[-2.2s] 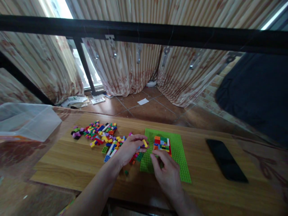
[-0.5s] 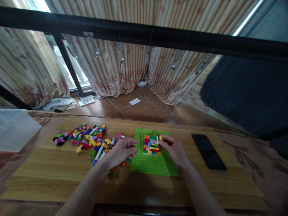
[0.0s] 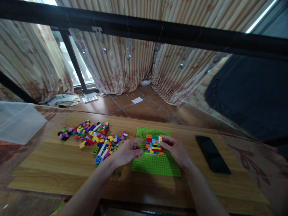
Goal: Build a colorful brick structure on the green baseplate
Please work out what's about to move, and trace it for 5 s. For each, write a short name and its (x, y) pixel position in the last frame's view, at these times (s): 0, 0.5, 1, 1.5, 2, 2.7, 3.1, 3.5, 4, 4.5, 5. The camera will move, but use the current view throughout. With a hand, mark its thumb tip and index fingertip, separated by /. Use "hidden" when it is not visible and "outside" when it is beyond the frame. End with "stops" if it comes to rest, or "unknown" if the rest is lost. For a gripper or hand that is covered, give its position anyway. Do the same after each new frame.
small dark purple brick: (135, 147) (136, 148) (142, 148) (142, 149) (149, 146) (158, 142) (157, 142) (157, 141) (156, 141) (156, 141) hidden
left hand: (145, 152)/(146, 142) (147, 154)/(148, 143) (144, 147)/(144, 141) (144, 146)/(147, 142) (146, 151)/(149, 144) (143, 147)/(145, 144) (142, 148)/(145, 145) (143, 150)/(146, 146) (144, 151)/(147, 147) (145, 149)/(147, 149) (132, 129)/(140, 134)
right hand: (160, 143)/(159, 136) (159, 143)/(158, 137) (165, 137)/(164, 136) (147, 152)/(144, 150) (149, 151)/(145, 149) (159, 142)/(158, 140) (156, 140)/(157, 140) (158, 141)/(157, 140) (158, 140)/(157, 141) (157, 140)/(155, 141) (154, 143)/(152, 140)

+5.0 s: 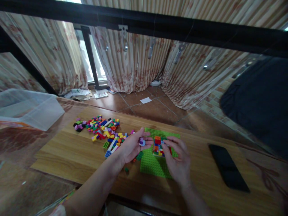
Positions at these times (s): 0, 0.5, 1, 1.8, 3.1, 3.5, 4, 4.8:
lavender square brick: (142, 142) (153, 147) (157, 143) (157, 142) (157, 146) (154, 142) (153, 139) (160, 151)
left hand: (144, 128)/(151, 134) (152, 133)/(160, 137) (157, 146)/(160, 139) (159, 145)/(157, 142) (162, 152)/(158, 147) (160, 145)/(154, 142) (157, 142)/(154, 140) (161, 146)/(158, 154)
right hand: (165, 145)/(163, 142) (153, 151)/(152, 145) (157, 149)/(156, 142) (159, 149)/(157, 147) (162, 149)/(157, 149) (162, 148)/(157, 148) (166, 148)/(162, 147) (159, 153)/(155, 147)

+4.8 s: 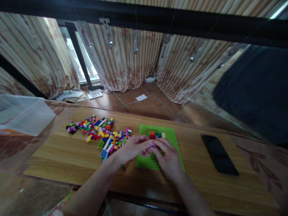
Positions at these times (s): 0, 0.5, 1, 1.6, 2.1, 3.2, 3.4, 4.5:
lavender square brick: (153, 145) (157, 142) (163, 138) (167, 139) (142, 157) (132, 162) stops
light blue brick: hidden (150, 145) (145, 140) (144, 140) (142, 138) hidden hidden hidden
tiny pale lilac brick: hidden hidden hidden hidden (141, 140) (152, 145) (153, 145) (161, 137)
left hand: (154, 141)/(152, 148) (153, 140)/(150, 150) (147, 136)/(149, 139) (145, 136)/(149, 139) (144, 138)/(147, 136) (152, 146)/(153, 142) (153, 146)/(153, 143) (150, 141)/(149, 139)
right hand: (152, 148)/(149, 143) (158, 145)/(155, 140) (162, 140)/(162, 136) (165, 142)/(164, 139) (143, 160)/(139, 157) (153, 149)/(152, 147) (154, 148)/(152, 149) (162, 137)/(161, 138)

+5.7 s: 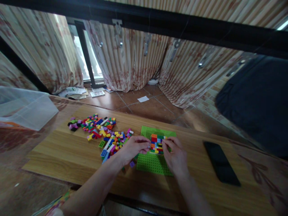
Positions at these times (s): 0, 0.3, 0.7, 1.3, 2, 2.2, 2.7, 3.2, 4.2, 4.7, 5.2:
light blue brick: hidden hidden hidden (154, 148) (166, 142) (165, 142) (170, 145) (165, 145) (164, 143) (166, 144) (166, 144)
left hand: (153, 145)/(151, 144) (153, 145)/(152, 143) (153, 144)/(151, 140) (156, 149)/(155, 145) (154, 144)/(153, 144) (153, 144)/(152, 144) (153, 144)/(151, 143) (152, 144)/(152, 143) (152, 145)/(151, 144) (146, 137)/(144, 136) (140, 133)/(139, 132)
right hand: (164, 142)/(161, 143) (165, 142)/(161, 141) (172, 141)/(168, 138) (154, 151)/(151, 146) (168, 145)/(166, 142) (167, 145)/(165, 141) (171, 147)/(169, 144) (167, 147)/(166, 144) (162, 141)/(163, 139) (166, 140)/(166, 140) (173, 142)/(169, 140)

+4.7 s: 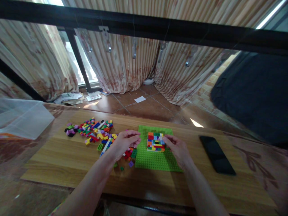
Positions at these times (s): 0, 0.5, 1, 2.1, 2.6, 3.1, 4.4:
left hand: (142, 137)/(141, 137) (136, 133)/(135, 133) (134, 134)/(135, 134) (134, 147)/(135, 151) (134, 149)/(135, 151) (139, 146)/(141, 149) (154, 143)/(153, 151)
right hand: (163, 138)/(163, 138) (169, 140)/(166, 138) (144, 160)/(140, 157) (141, 160)/(137, 161) (142, 159)/(138, 160) (147, 155)/(143, 152) (161, 145)/(157, 144)

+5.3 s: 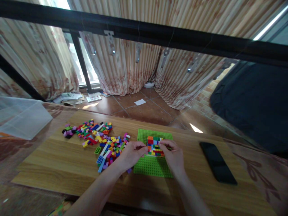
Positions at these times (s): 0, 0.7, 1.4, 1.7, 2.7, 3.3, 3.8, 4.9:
small violet brick: hidden hidden hidden hidden (148, 152) (160, 143) stops
left hand: (150, 149)/(149, 155) (132, 136)/(131, 140) (129, 150)/(132, 153) (129, 149)/(131, 153) (150, 147)/(149, 146) (147, 148)/(147, 147) (146, 148)/(146, 148) (145, 149)/(146, 150)
right hand: (161, 143)/(159, 143) (160, 144)/(160, 143) (167, 142)/(167, 141) (167, 142)/(167, 141) (151, 152)/(146, 150) (162, 143)/(160, 141) (160, 143)/(159, 142) (158, 143)/(158, 142)

